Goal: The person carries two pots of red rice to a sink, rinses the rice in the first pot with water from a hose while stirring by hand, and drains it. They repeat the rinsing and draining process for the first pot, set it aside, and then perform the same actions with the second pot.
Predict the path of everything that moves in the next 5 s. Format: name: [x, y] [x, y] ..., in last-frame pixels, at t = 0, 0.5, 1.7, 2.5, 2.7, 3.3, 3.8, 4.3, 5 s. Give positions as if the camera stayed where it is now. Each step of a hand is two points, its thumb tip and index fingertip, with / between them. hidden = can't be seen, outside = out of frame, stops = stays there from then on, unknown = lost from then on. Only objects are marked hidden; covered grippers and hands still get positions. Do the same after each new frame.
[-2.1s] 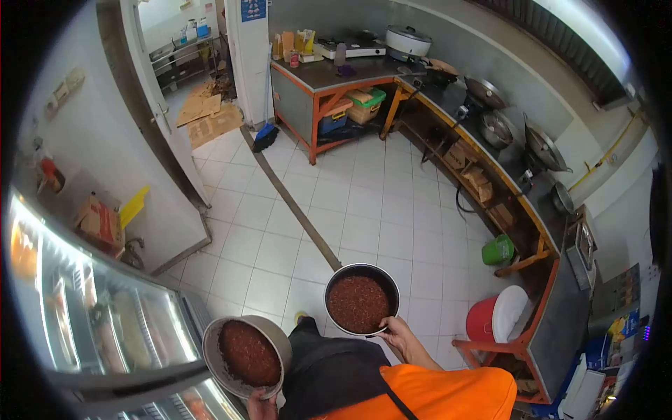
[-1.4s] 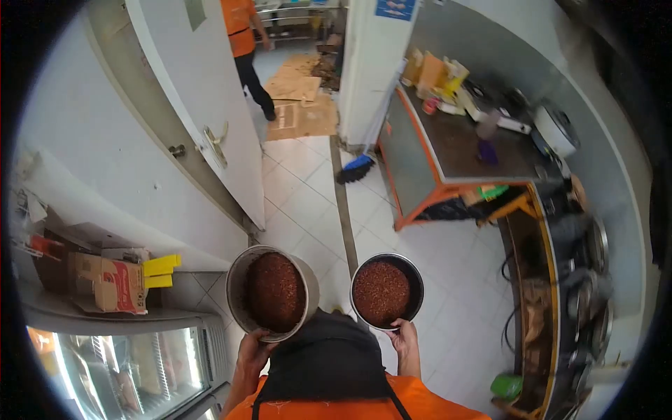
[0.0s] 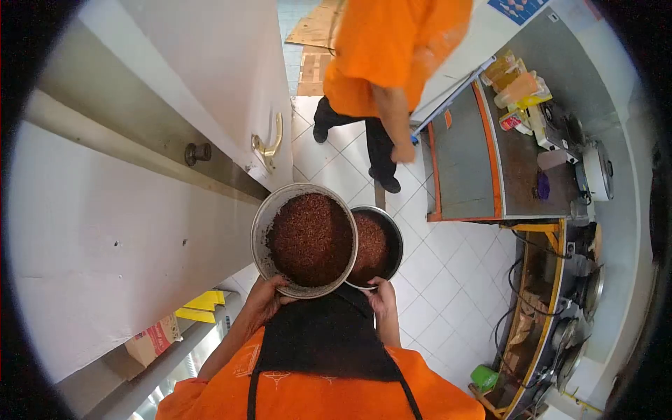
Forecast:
dark steel pot of red rice: [374, 247] [380, 242] [388, 38] outside outside outside outside outside outside
light grey pot of red rice: [304, 240] [310, 231] [327, 4] outside outside outside outside stops
left hand: [285, 281]/[283, 268] [283, 271]/[286, 256] [323, 13]/[324, 17] outside outside outside outside outside outside
right hand: [371, 280]/[371, 273] [361, 276]/[361, 273] [397, 44]/[395, 50] outside outside outside outside outside outside

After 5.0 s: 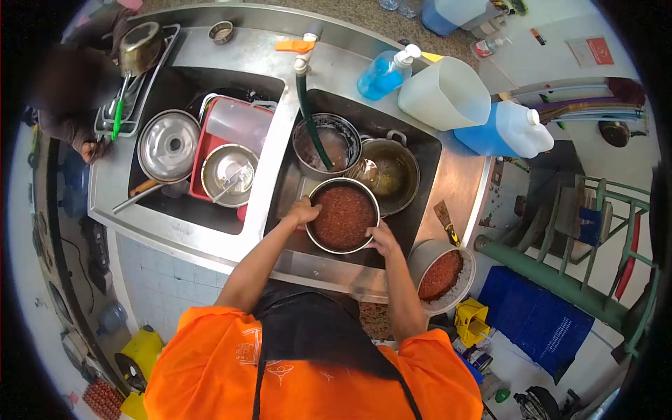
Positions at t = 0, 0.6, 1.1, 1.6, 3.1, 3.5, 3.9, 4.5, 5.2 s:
orange tap handle: [294, 46] [294, 46] [304, 54] [308, 38] [299, 54] stops
green hose: [309, 121] [309, 121] [309, 121] [309, 121] [315, 125] [311, 120] [321, 126] [317, 126] [323, 113]
left hand: [325, 209]/[311, 198] [306, 115]/[280, 105] [293, 60]/[294, 51] [312, 47]/[289, 49] [333, 160]/[322, 166] [331, 154]/[310, 152] [339, 165]/[329, 170] [324, 164]/[312, 165] [330, 201]/[316, 176]
right hand: [367, 234]/[366, 216] [360, 226]/[358, 215] [367, 217]/[367, 207] [367, 217]/[365, 207] [339, 173]/[338, 170] [337, 163]/[335, 161] [347, 174]/[341, 172] [365, 194]/[364, 191] [341, 211]/[339, 201]

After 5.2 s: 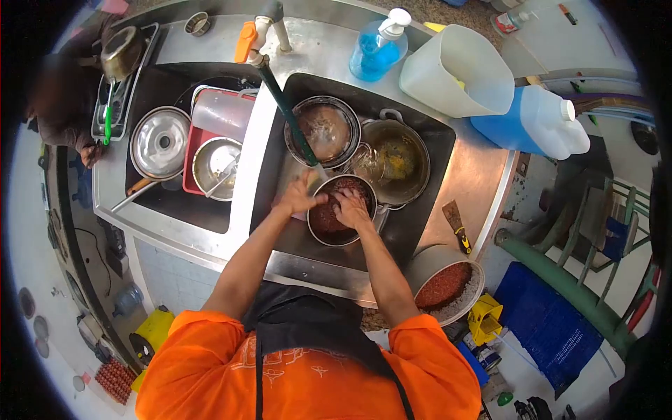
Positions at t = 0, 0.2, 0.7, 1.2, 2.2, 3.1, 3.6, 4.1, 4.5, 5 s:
dark steel pot of red rice: [341, 210] [345, 211] [343, 200] [338, 205] [364, 196] [361, 204] [345, 208] [330, 207] [339, 213] [361, 215]
clear plastic tub with sponge: [291, 184] [291, 184] [291, 184] [291, 184] [290, 199] [333, 128] [329, 116] [333, 140] stops
metal whisk: [363, 159] [363, 159] [363, 159] [363, 159] [363, 159] [363, 159] [363, 159] [363, 159] [363, 159] [349, 172]
left hand: [323, 197]/[309, 169] [317, 208]/[313, 186] [312, 195]/[315, 183] [311, 188]/[316, 181] [287, 202]/[281, 205] [353, 154]/[358, 133] [340, 137]/[337, 126] [302, 174]/[297, 176] [300, 192]/[297, 191] [320, 194]/[320, 190]
right hand: [337, 207]/[336, 196] [341, 203]/[340, 191] [368, 195]/[380, 192] [370, 206]/[373, 196] [381, 226]/[383, 216] [380, 231]/[381, 220] [369, 231]/[369, 219] [357, 224]/[357, 209] [367, 235]/[367, 222] [377, 246]/[378, 238]

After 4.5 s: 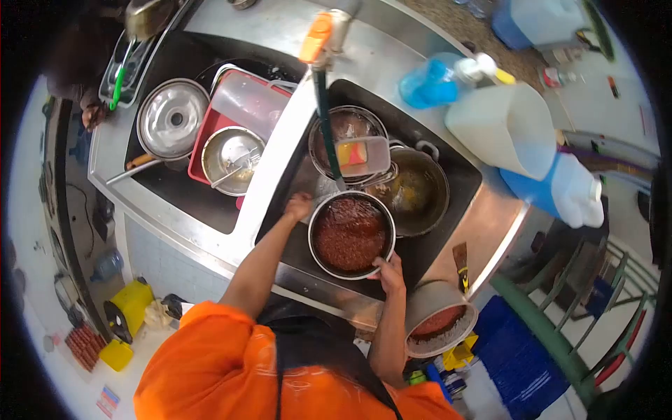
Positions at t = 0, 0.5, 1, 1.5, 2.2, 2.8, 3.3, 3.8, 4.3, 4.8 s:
dark steel pot of red rice: [352, 234] [375, 244] [378, 244] [369, 239] [352, 232] [334, 221] [326, 215] stops
metal whisk: [376, 176] [365, 189] [364, 195] [356, 127] [345, 121] [340, 106] stops
left hand: [311, 200]/[308, 197] [332, 207]/[332, 202] [322, 212]/[316, 202] [365, 128]/[366, 121] [353, 100]/[345, 94] [306, 214]/[291, 200] [292, 213]/[290, 202] [288, 210]/[285, 198] [294, 218]/[291, 195] [322, 205]/[309, 195]
right hand: [375, 261]/[377, 247] [383, 273]/[386, 265] [388, 279]/[393, 268] [384, 276]/[389, 262] [373, 263]/[375, 251] [359, 246]/[362, 231] [352, 237]/[358, 220] [354, 235]/[358, 223] [316, 191]/[329, 181] [340, 207]/[356, 203]

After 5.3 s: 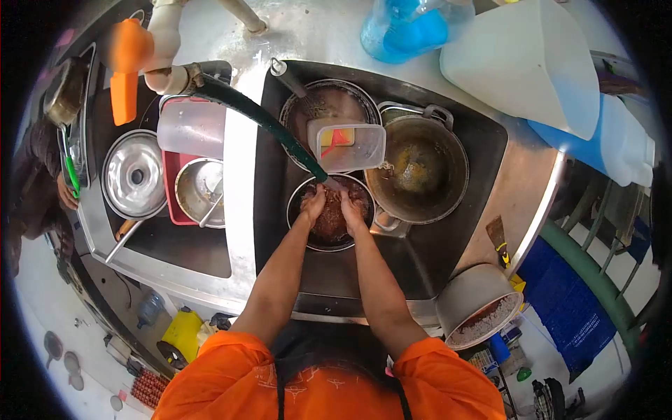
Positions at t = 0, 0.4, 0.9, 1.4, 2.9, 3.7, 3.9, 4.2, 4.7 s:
left hand: [319, 183]/[312, 193] [326, 193]/[315, 194] [319, 198]/[305, 196] [312, 187]/[317, 194] [309, 187]/[301, 192] [332, 184]/[325, 187] [332, 194]/[327, 194] [325, 202]/[321, 202] [322, 200]/[307, 199]
right hand: [345, 190]/[347, 196] [337, 195]/[345, 195] [343, 193]/[351, 181] [320, 188]/[336, 176] [322, 190]/[323, 179] [341, 180]/[343, 183] [328, 186]/[334, 189] [336, 190]/[341, 188] [349, 190]/[355, 190]

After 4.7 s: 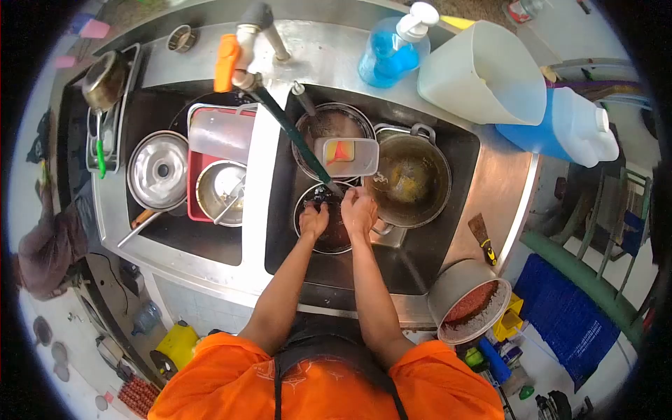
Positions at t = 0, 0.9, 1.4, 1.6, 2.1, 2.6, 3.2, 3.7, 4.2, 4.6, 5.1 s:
left hand: [326, 203]/[312, 204] [297, 200]/[323, 194] [299, 224]/[294, 217] [311, 220]/[302, 228] [325, 194]/[304, 195] [336, 153]/[339, 154] [340, 157]/[322, 148] [306, 190]/[298, 183] [306, 200]/[306, 191] [306, 193]/[306, 189] [311, 207]/[309, 202]
right hand: [348, 191]/[354, 193] [333, 193]/[313, 192] [364, 235]/[369, 234] [358, 233]/[365, 236] [306, 171]/[311, 152] [338, 167]/[341, 159] [371, 152]/[368, 155] [387, 187]/[388, 191] [362, 221]/[367, 216] [358, 235]/[365, 232] [375, 239]/[381, 237]

